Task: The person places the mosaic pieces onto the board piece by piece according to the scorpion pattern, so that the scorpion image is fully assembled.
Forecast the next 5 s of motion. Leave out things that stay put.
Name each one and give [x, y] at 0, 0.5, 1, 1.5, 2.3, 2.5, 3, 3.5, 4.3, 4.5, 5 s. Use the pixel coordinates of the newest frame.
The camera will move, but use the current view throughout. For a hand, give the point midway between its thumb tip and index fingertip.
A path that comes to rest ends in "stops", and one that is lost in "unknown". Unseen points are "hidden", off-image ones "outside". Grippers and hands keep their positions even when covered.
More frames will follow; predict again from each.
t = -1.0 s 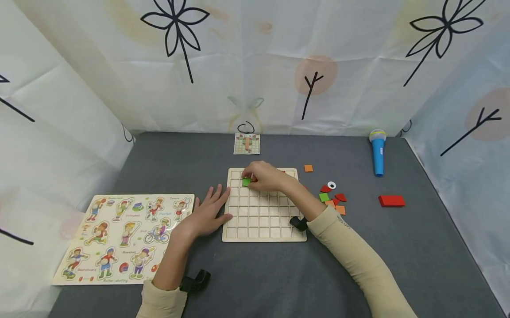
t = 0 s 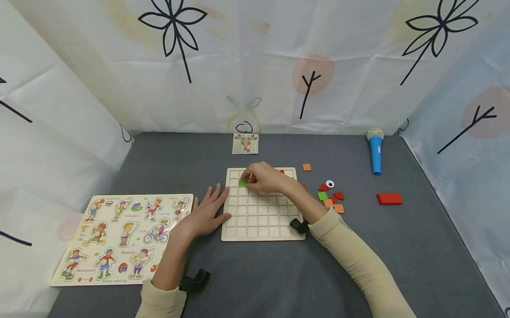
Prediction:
red quarter-circle tile: [302, 187] [302, 187] [302, 187] [302, 190] [305, 190] [304, 186] [280, 175] [253, 172] [243, 173] stops
right hand: [242, 184] [268, 182] [298, 186] [304, 191] [305, 191] [303, 189] [279, 178] [252, 175] [241, 176] [242, 175] [250, 174]

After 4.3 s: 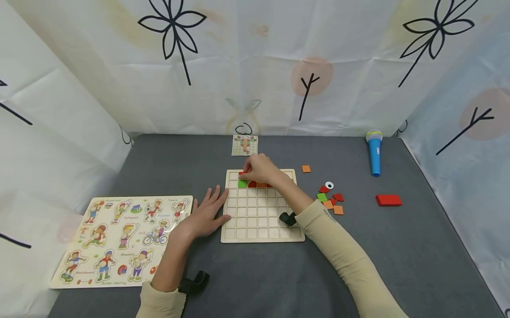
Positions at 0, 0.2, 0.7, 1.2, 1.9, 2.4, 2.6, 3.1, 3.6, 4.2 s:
red quarter-circle tile: [312, 203] [312, 203] [312, 203] [312, 203] [313, 202] [310, 195] [298, 189] [260, 183] [238, 180] [233, 183]
right hand: [240, 177] [241, 176] [249, 175] [282, 184] [309, 206] [307, 198] [295, 192] [257, 186] [234, 183] [230, 185]

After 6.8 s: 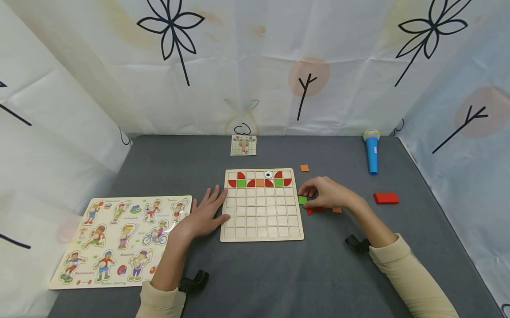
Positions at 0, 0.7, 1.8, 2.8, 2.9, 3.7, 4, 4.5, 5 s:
green square tile: [303, 201] [303, 201] [253, 190] stops
right hand: [301, 202] [301, 203] [250, 193] [261, 196] [266, 197] [317, 198] stops

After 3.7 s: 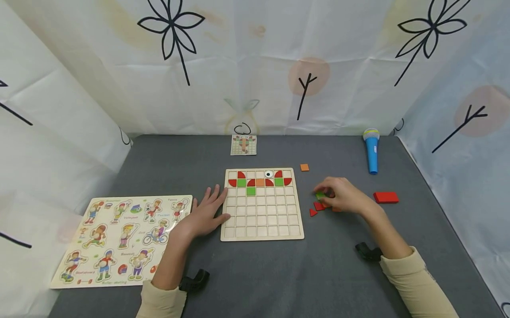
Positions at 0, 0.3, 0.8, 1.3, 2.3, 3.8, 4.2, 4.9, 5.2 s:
green square tile: [320, 195] [320, 196] [319, 194] [317, 194] [289, 190] [270, 191] stops
right hand: [317, 197] [318, 197] [319, 196] [318, 194] [289, 193] [286, 189] [321, 184] stops

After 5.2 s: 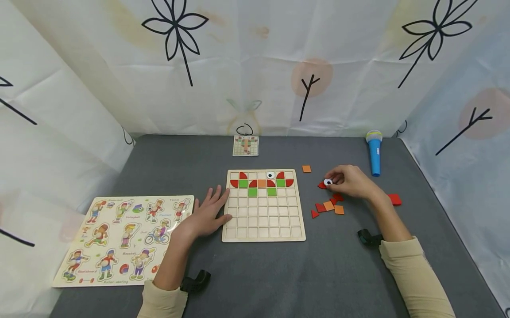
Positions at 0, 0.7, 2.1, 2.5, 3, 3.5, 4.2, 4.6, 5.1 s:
round white eye tile: [328, 182] [281, 180] [252, 176] stops
red quarter-circle tile: [322, 185] [322, 185] [322, 185] [322, 185] hidden hidden [322, 186] [319, 187] [302, 194]
right hand: [326, 184] [279, 182] [250, 175] [251, 175] [270, 175] [306, 182] [323, 187] [321, 189] [300, 195]

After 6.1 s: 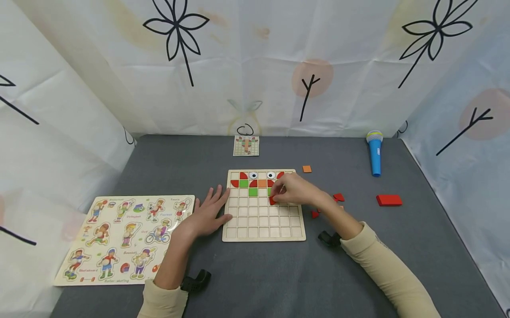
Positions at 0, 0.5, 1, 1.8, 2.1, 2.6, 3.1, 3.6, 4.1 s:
red quarter-circle tile: [339, 197] [339, 197] [339, 197] [338, 196] [338, 196] [339, 196] [332, 194] [300, 194] [271, 196]
right hand: [272, 200] [271, 201] [287, 201] [335, 199] [338, 199] [339, 200] [331, 194] [300, 195] [270, 197]

